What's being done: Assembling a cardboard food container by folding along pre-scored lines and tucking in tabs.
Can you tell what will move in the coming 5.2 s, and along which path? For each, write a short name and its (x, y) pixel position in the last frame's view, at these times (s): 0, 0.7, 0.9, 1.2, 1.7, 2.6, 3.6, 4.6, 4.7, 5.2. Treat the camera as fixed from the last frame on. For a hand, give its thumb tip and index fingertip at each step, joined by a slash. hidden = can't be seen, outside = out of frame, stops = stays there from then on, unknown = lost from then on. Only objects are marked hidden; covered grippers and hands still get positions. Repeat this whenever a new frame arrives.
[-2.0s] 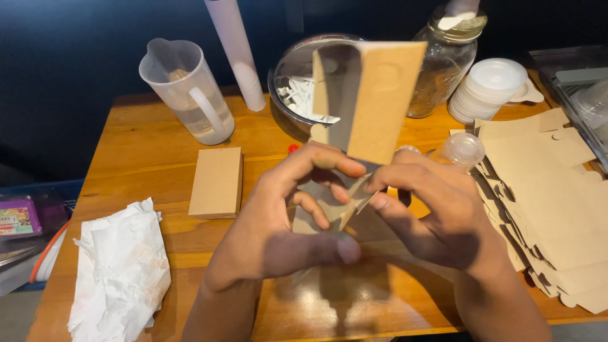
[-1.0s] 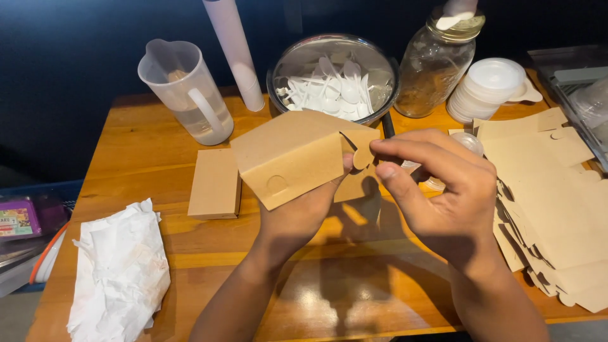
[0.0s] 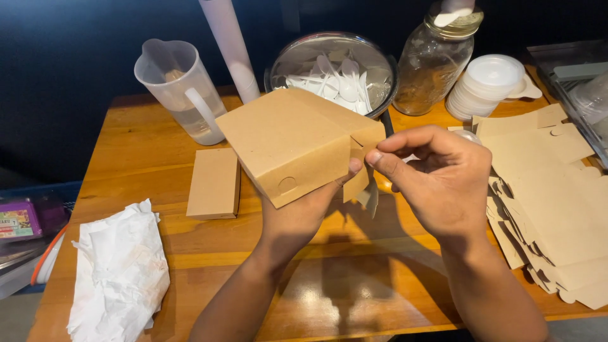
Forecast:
brown cardboard food container: (299, 145) (313, 151) (308, 154) (299, 149) (297, 145) (302, 142) (300, 143) (334, 156) (332, 152) (338, 135)
left hand: (356, 168)/(344, 146) (352, 154)/(341, 150) (350, 154)/(338, 148) (329, 141)/(322, 139) (335, 147)/(329, 139) (340, 149)/(335, 160) (323, 145)/(318, 133) (426, 301)/(381, 185) (427, 265)/(368, 179) (398, 220)/(400, 180)
right hand: (371, 153)/(384, 141) (373, 148)/(415, 130) (371, 153)/(400, 138) (356, 196)/(365, 190) (360, 159)/(380, 178) (359, 157)/(372, 158) (360, 177)/(375, 140) (408, 135)/(395, 156) (399, 146)/(380, 160) (401, 208)/(402, 144)

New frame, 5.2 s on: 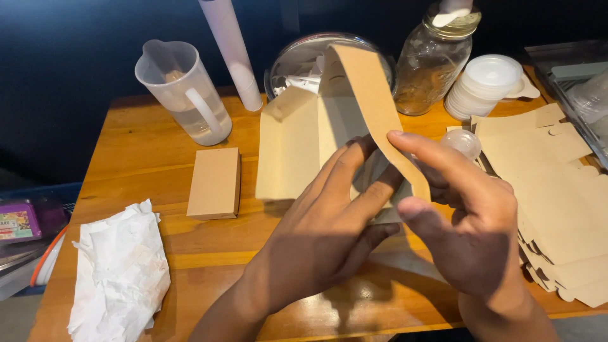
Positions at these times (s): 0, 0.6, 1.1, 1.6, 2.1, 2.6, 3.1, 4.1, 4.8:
brown cardboard food container: (337, 133) (336, 161) (344, 142) (359, 142) (359, 174) (360, 154) (355, 164) (324, 155) (325, 164)
left hand: (397, 217)/(399, 177) (368, 191)/(369, 185) (366, 178)/(365, 189) (374, 184)/(363, 171) (370, 186)/(361, 163) (365, 176)/(358, 157) (356, 165)/(355, 164) (307, 135)/(301, 120) (329, 148)/(318, 159)
right hand: (400, 204)/(400, 142) (418, 202)/(393, 157) (374, 182)/(390, 145) (390, 175)/(437, 124) (393, 167)/(446, 127) (403, 157)/(410, 156) (383, 162)/(385, 167) (371, 181)/(355, 151) (364, 165)/(373, 173)

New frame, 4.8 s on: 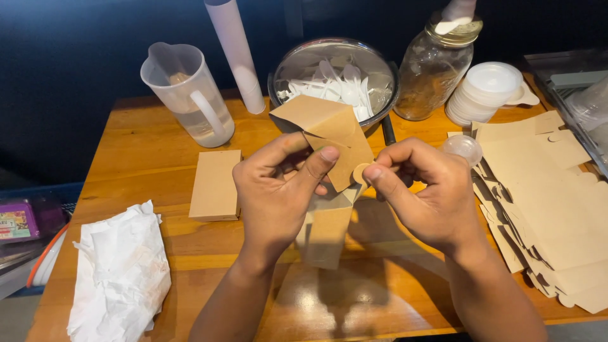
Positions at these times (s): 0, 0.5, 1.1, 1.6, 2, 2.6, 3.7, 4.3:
brown cardboard food container: (331, 166) (338, 158) (335, 159) (341, 162) (371, 132) (374, 125) (377, 131) (382, 132)
left hand: (335, 150)/(324, 161) (349, 157)/(344, 149) (338, 151)/(334, 154) (348, 163)/(340, 157) (370, 238)/(358, 189) (296, 128)/(317, 96) (330, 157)/(342, 121) (355, 173)/(349, 116)
right hand: (368, 168)/(377, 176) (374, 162)/(387, 174) (365, 169)/(377, 165) (389, 168)/(392, 153) (446, 140)/(427, 76) (440, 153)/(452, 68) (433, 143)/(435, 72) (415, 150)/(430, 77)

